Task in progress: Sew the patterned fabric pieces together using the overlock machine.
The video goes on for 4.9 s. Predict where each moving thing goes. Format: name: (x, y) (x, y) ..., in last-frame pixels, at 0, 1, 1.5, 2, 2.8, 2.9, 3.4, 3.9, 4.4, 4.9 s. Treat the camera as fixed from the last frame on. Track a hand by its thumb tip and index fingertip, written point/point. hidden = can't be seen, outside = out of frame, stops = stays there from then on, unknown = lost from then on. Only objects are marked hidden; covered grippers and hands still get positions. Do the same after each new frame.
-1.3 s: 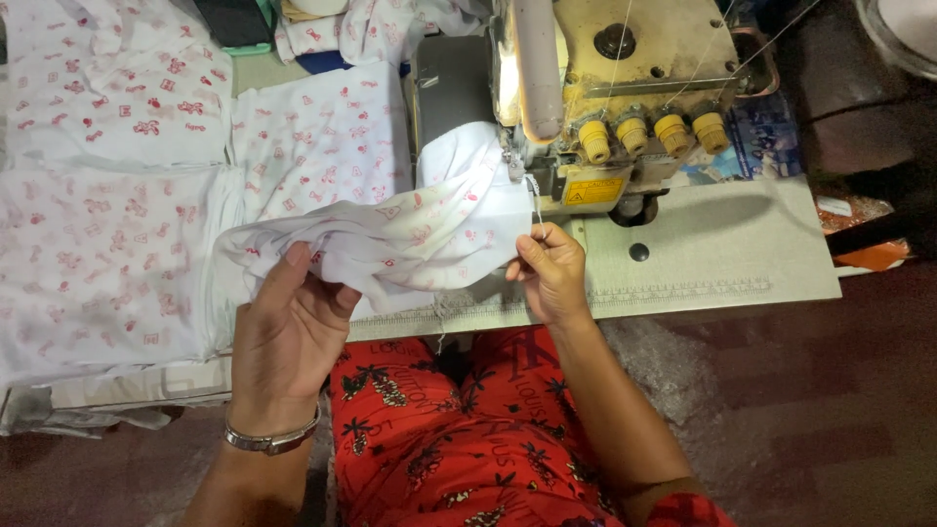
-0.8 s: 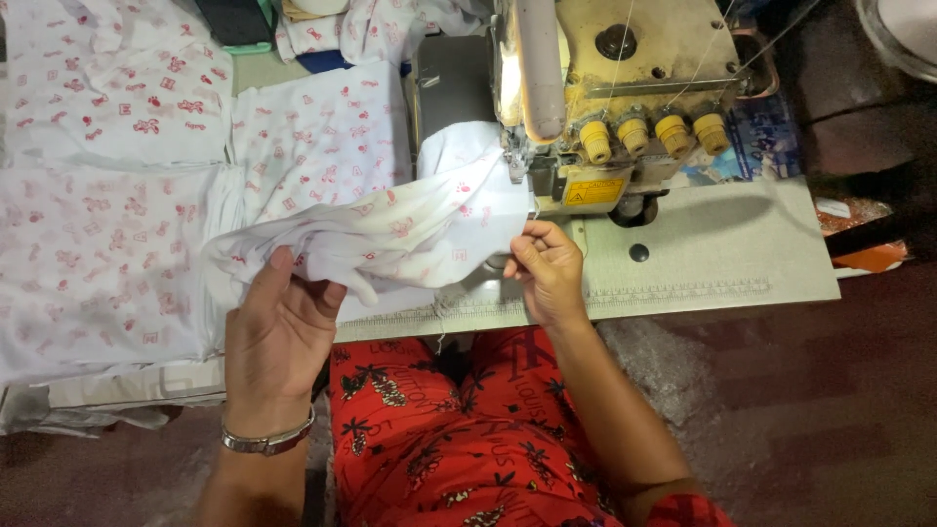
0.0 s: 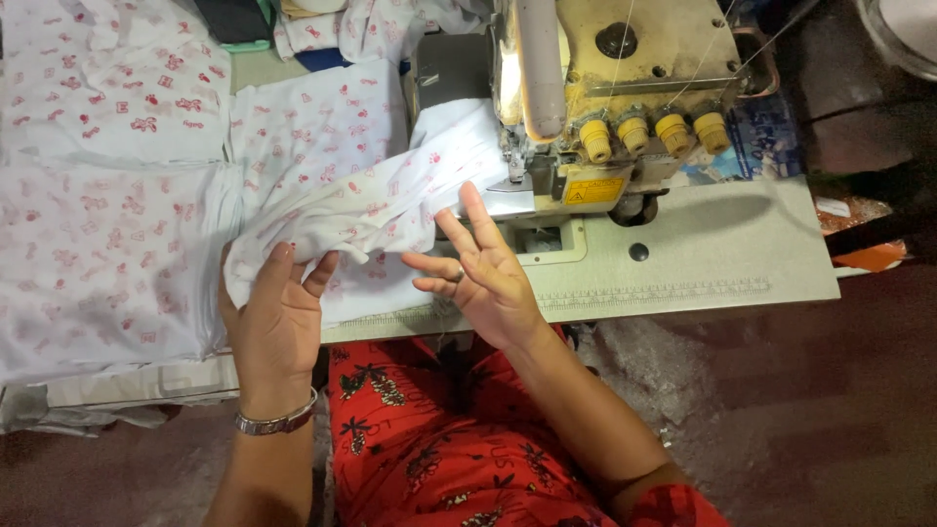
white garment with red print: (373, 205) (378, 230) (423, 310) (511, 307) (522, 327) (535, 324) (496, 277) (503, 303) (468, 316) (444, 281)
left hand: (282, 252)/(259, 230) (284, 303)/(260, 294) (384, 405)/(391, 379) (486, 385)/(490, 367) (522, 305)/(520, 272) (498, 307)/(493, 304) (448, 205)/(451, 200) (507, 263)/(513, 216) (348, 249)/(341, 279) (346, 233)/(343, 239)
right hand: (463, 257)/(466, 192) (458, 259)/(452, 194) (473, 250)/(471, 211) (561, 206)/(556, 204) (550, 289)/(568, 258) (584, 296)/(604, 268) (550, 209)/(563, 198) (521, 238)/(530, 226) (569, 313)/(594, 308) (580, 238)/(579, 234)

